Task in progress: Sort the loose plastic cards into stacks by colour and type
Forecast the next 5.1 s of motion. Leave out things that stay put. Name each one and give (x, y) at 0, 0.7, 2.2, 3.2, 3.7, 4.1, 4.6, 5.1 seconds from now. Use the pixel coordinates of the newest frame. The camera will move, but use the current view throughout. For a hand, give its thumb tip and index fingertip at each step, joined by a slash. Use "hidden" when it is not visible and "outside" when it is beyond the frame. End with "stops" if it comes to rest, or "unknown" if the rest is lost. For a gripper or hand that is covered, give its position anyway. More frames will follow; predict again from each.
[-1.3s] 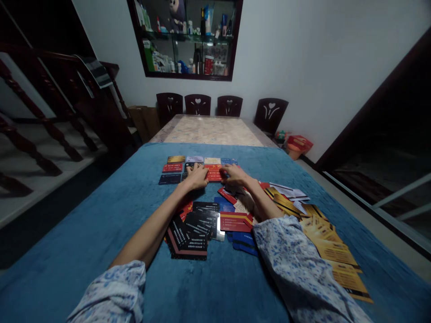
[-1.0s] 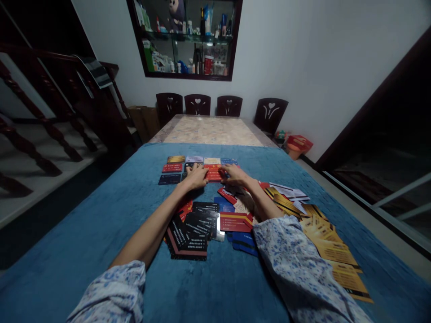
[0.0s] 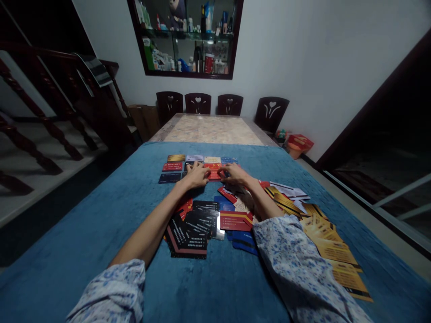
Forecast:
black card with white text: (178, 233) (178, 233) (180, 218) (175, 206) (174, 206) (173, 207) (172, 199) (170, 194)
left hand: (207, 180)/(210, 178) (207, 169)/(208, 172) (174, 206)/(179, 199) (168, 210)/(172, 204) (166, 214)/(170, 206) (164, 208)/(166, 209) (161, 203)/(166, 202) (160, 202)/(168, 192)
right hand: (222, 180)/(218, 175) (218, 171)/(215, 172) (187, 202)/(184, 201) (181, 217)/(182, 205) (184, 215)/(181, 204) (182, 206)/(182, 205) (184, 197)/(180, 195) (185, 196)/(177, 190)

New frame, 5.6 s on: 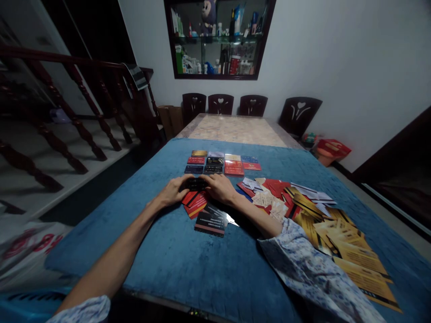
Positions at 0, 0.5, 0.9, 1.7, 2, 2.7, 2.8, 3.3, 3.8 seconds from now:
black card with white text: (196, 183) (197, 182) (197, 182) (211, 168) stops
left hand: (187, 190)/(195, 180) (187, 190)/(193, 175) (190, 189)/(195, 175) (202, 174)/(207, 166) (205, 173)/(209, 165) stops
right hand: (207, 187)/(199, 178) (207, 186)/(200, 174) (206, 190)/(202, 175) (217, 175)/(215, 165) (219, 174)/(218, 165) (221, 174)/(218, 166) (221, 174)/(218, 166) stops

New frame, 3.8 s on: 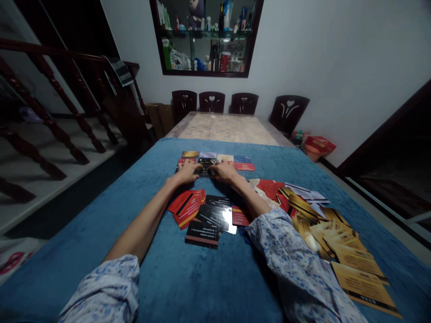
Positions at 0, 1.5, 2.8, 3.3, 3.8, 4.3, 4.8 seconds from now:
red card with black stripe: (181, 202) (181, 202) (182, 199) (180, 195) (178, 190) stops
left hand: (197, 176)/(203, 170) (191, 177)/(194, 177) (181, 207)/(175, 206) (172, 198)/(174, 204) (164, 193)/(175, 191) (165, 192)/(173, 186) (169, 196)/(174, 184)
right hand: (212, 177)/(208, 170) (209, 174)/(205, 174) (190, 203)/(184, 199) (187, 191)/(183, 192) (189, 187)/(184, 184) (190, 188)/(180, 180) (189, 186)/(181, 177)

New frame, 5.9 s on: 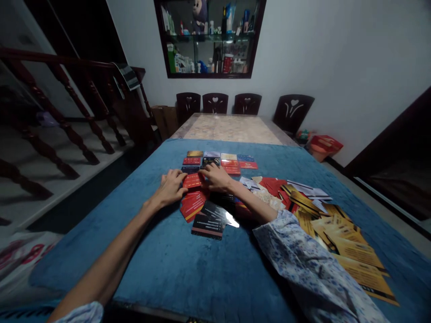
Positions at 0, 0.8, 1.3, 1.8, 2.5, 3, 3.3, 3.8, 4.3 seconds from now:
red card with black stripe: (193, 180) (224, 167) (231, 166) stops
left hand: (185, 189)/(188, 177) (215, 175)/(217, 167) (221, 172)/(224, 166) (222, 174)/(223, 169) stops
right hand: (203, 186)/(198, 174) (232, 174)/(228, 168) (237, 172)/(235, 167) (237, 174)/(235, 168) (236, 176)/(237, 171) (235, 177)/(237, 173) (235, 177)/(237, 172) (236, 177)/(237, 173) (236, 177)/(235, 169)

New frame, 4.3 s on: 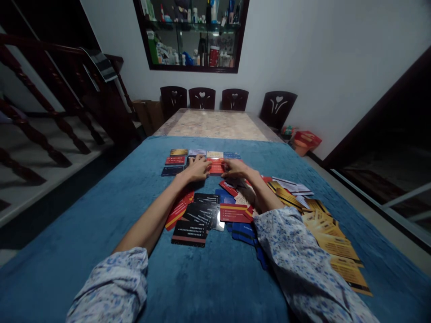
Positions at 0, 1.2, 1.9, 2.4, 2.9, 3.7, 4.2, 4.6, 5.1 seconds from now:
black card with pink stripe: (190, 232) (190, 232) (194, 224) (195, 211) (197, 207) (199, 201) (199, 201) (199, 199) (194, 193)
left hand: (207, 173)/(211, 169) (193, 196)/(195, 197) (195, 216)/(200, 197) (195, 201)/(196, 196) (192, 197)/(194, 194) (193, 208)/(196, 202) (193, 205)/(195, 202) (191, 199)/(194, 199) (182, 193)/(191, 188)
right hand: (222, 176)/(221, 168) (215, 175)/(213, 176) (206, 192)/(204, 194) (200, 213)/(199, 204) (203, 221)/(195, 198) (209, 209)/(201, 195) (207, 206)/(202, 196) (206, 198)/(202, 195) (207, 188)/(203, 186)

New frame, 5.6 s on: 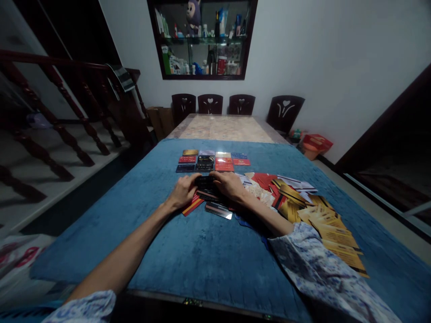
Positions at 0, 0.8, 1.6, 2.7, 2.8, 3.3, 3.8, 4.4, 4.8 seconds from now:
black card with pink stripe: (205, 182) (206, 183) (206, 174) (204, 167) stops
left hand: (195, 187)/(201, 177) (198, 189)/(202, 177) (196, 181)/(201, 170) (197, 172)/(201, 165) (197, 172)/(201, 165) (197, 172)/(202, 164) (198, 172)/(202, 168) stops
right hand: (215, 182)/(209, 175) (213, 190)/(209, 175) (212, 181)/(212, 170) (210, 172)/(209, 165) stops

